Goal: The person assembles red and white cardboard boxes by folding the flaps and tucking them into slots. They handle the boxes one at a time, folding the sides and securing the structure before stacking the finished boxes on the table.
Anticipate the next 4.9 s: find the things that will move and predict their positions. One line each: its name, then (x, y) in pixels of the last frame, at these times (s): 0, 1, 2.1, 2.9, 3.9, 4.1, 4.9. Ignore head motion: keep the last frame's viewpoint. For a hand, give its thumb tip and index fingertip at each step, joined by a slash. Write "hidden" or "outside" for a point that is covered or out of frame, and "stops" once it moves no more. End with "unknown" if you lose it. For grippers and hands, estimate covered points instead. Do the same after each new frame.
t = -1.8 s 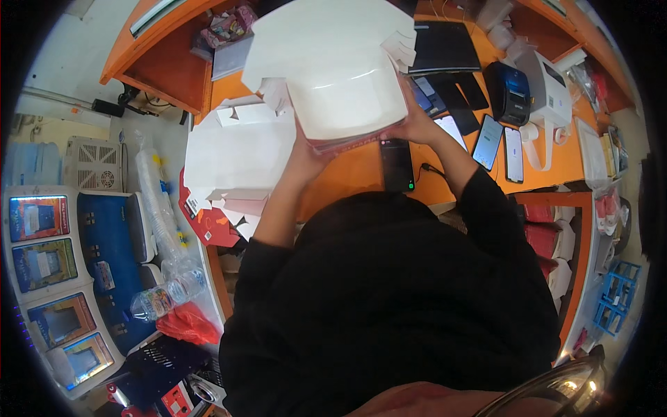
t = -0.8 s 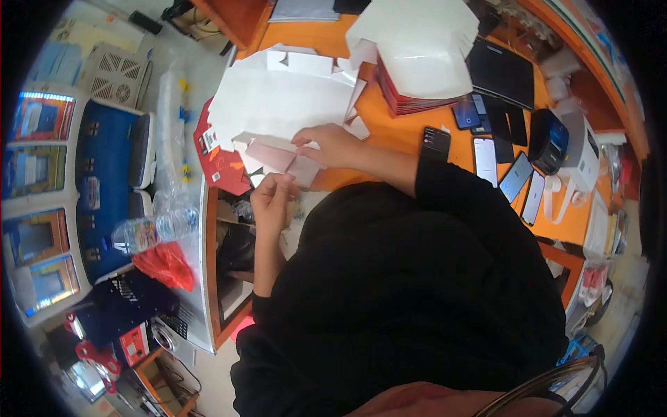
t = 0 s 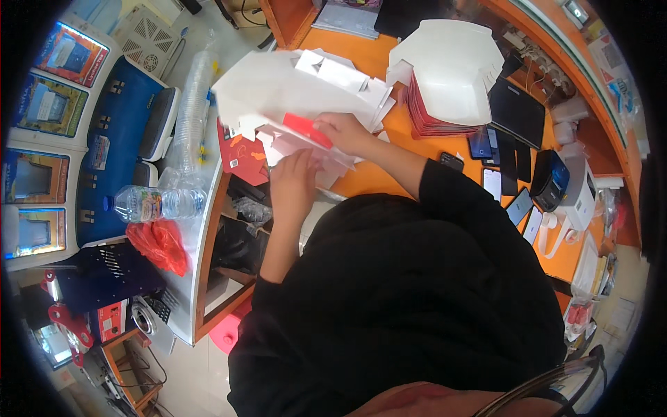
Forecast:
red and white cardboard box: (297, 104) (322, 131) (321, 117) (355, 171) (356, 160) (360, 172) (382, 160)
left hand: (317, 167)/(310, 149) (333, 165)/(342, 161) (357, 155)/(361, 140) (355, 191)/(361, 188) (279, 140)/(271, 122) (291, 160)/(285, 149) (348, 232)/(301, 130)
right hand: (316, 127)/(314, 130) (360, 134)/(355, 118) (380, 160)/(374, 124) (379, 174)/(376, 166) (403, 170)/(402, 118) (413, 180)/(412, 129) (434, 139)/(420, 125)

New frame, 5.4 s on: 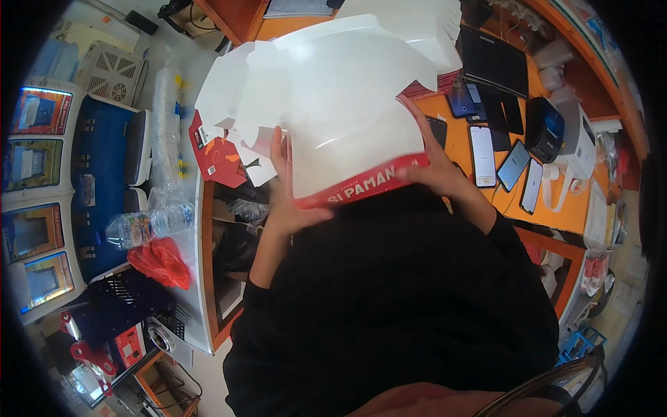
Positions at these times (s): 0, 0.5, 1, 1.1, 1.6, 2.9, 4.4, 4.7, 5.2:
stack of folded red and white boxes: (446, 79) (446, 79) (446, 79) (446, 79) (404, 45) (416, 71) (409, 78) stops
red and white cardboard box: (349, 130) (364, 117) (418, 79) (442, 87) (477, 59) (414, 44) (407, 43) stops
red and white cardboard box: (229, 99) (229, 99) (229, 99) (229, 99) (229, 99) (229, 99) (271, 87) (264, 96) (248, 125)
left hand: (335, 205)/(268, 128) (346, 195)/(264, 112) (417, 143)/(364, 62) (425, 139)/(390, 59) (391, 96)/(399, 90) (402, 106)/(408, 103) (281, 159)/(295, 170) (285, 166)/(288, 169) (260, 156)/(251, 138)
right hand: (398, 186)/(401, 98) (428, 162)/(427, 85) (408, 150)/(416, 93) (412, 140)/(418, 108) (454, 89)/(455, 86) (427, 46)/(433, 40) (278, 143)/(278, 125) (282, 141)/(283, 131) (295, 149)/(295, 145)

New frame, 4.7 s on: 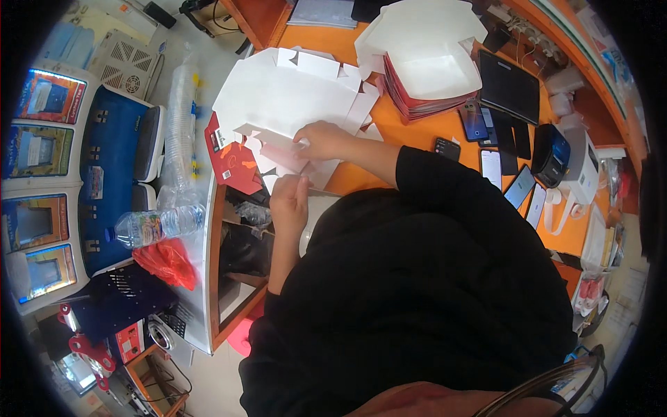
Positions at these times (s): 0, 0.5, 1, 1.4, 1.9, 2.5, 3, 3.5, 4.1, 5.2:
red and white cardboard box: (287, 106) (273, 136) (302, 136) (308, 143) (322, 131) (311, 142) (304, 118) (355, 161) (350, 161) (347, 158)
left hand: (304, 178)/(305, 181) (280, 166)/(272, 148) (305, 157)/(315, 158) (312, 162)/(324, 165) (321, 179)/(330, 172) (286, 131)/(306, 119) (345, 157)/(351, 140) (346, 192)/(357, 188) (351, 192)/(361, 187) (363, 192)/(370, 181)
right hand: (299, 152)/(300, 141) (316, 163)/(315, 159) (326, 139)/(328, 136) (341, 153)/(343, 150) (362, 113)/(366, 78) (381, 218)/(354, 179) (368, 158)/(359, 123) (375, 149)/(374, 140) (374, 164)/(371, 159) (371, 169)/(372, 160)

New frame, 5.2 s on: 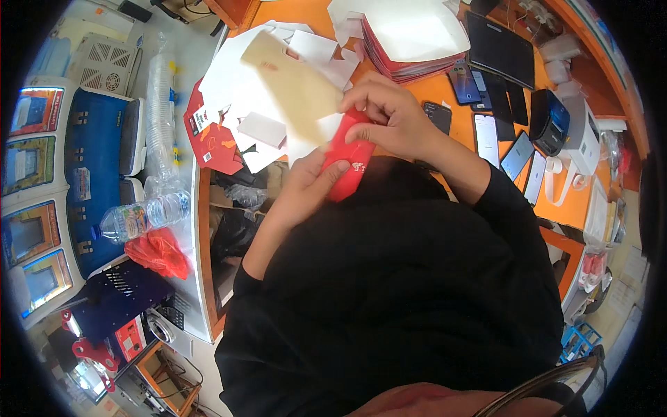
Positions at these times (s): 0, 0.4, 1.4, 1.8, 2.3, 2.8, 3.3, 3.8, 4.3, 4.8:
red and white cardboard box: (323, 125) (327, 133) (320, 126) (350, 135) (350, 150) (347, 140) (365, 108) (370, 104) (371, 92) (383, 155)
left hand: (343, 160)/(351, 149) (349, 174)/(351, 181) (338, 138)/(332, 113) (277, 139)/(273, 134) (312, 140)/(305, 133) (317, 133)/(309, 143) (300, 131)/(284, 95) (341, 187)/(277, 91) (370, 155)/(332, 79) (354, 170)/(359, 117)
right hand: (349, 134)/(348, 124) (361, 148)/(354, 146) (356, 119)/(365, 76) (391, 125)/(394, 79) (382, 140)/(390, 104) (380, 125)/(386, 99) (425, 80)/(411, 71) (428, 152)/(424, 64) (388, 124)/(378, 71) (387, 166)/(356, 142)

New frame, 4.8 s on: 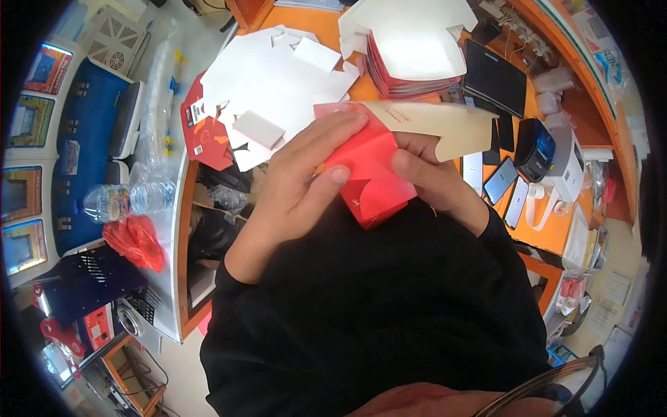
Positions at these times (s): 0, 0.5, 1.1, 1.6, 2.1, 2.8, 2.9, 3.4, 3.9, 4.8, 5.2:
red and white cardboard box: (377, 156) (398, 169) (381, 159) (374, 133) (375, 141) (362, 114) (368, 119) (337, 101) (367, 131) (344, 108) (349, 111)
left hand: (350, 166)/(359, 118) (360, 175)/(380, 154) (352, 161)/(367, 143) (386, 208)/(349, 127) (372, 188)/(367, 119) (377, 165)/(367, 137) (380, 173)/(366, 124) (358, 158)/(279, 95) (325, 179)/(311, 119) (353, 166)/(282, 95) (330, 172)/(276, 107)
right hand: (380, 166)/(352, 143) (375, 178)/(371, 148) (374, 177)/(358, 169) (385, 133)/(371, 119) (385, 127)/(380, 105) (377, 133)/(370, 101) (362, 139)/(364, 106) (356, 144)/(349, 102) (414, 168)/(403, 124) (345, 175)/(340, 163) (399, 151)/(408, 92)

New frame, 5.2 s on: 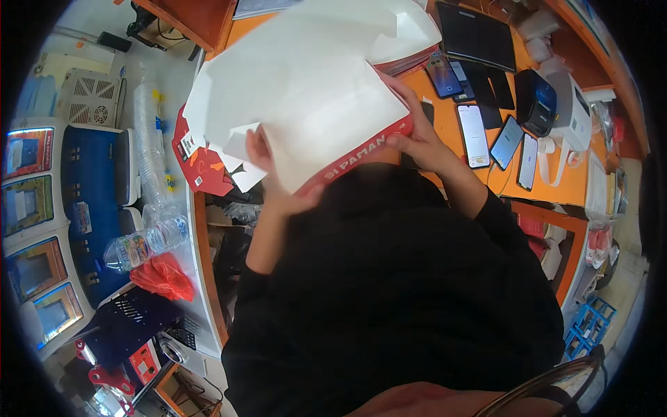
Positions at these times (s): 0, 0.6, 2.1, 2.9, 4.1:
red and white cardboard box: (406, 31) (406, 31) (394, 30) (372, 64) (174, 166)
red and white cardboard box: (325, 115) (299, 121) (273, 99) (264, 97) (264, 97)
left hand: (324, 178)/(254, 130) (299, 164)/(246, 137) (290, 147)/(280, 129) (311, 145)/(283, 123) (240, 178)/(157, 228)
right hand: (385, 145)/(383, 78) (388, 73)/(387, 51) (381, 50)/(386, 47) (402, 56)/(379, 47) (264, 128)/(247, 104)

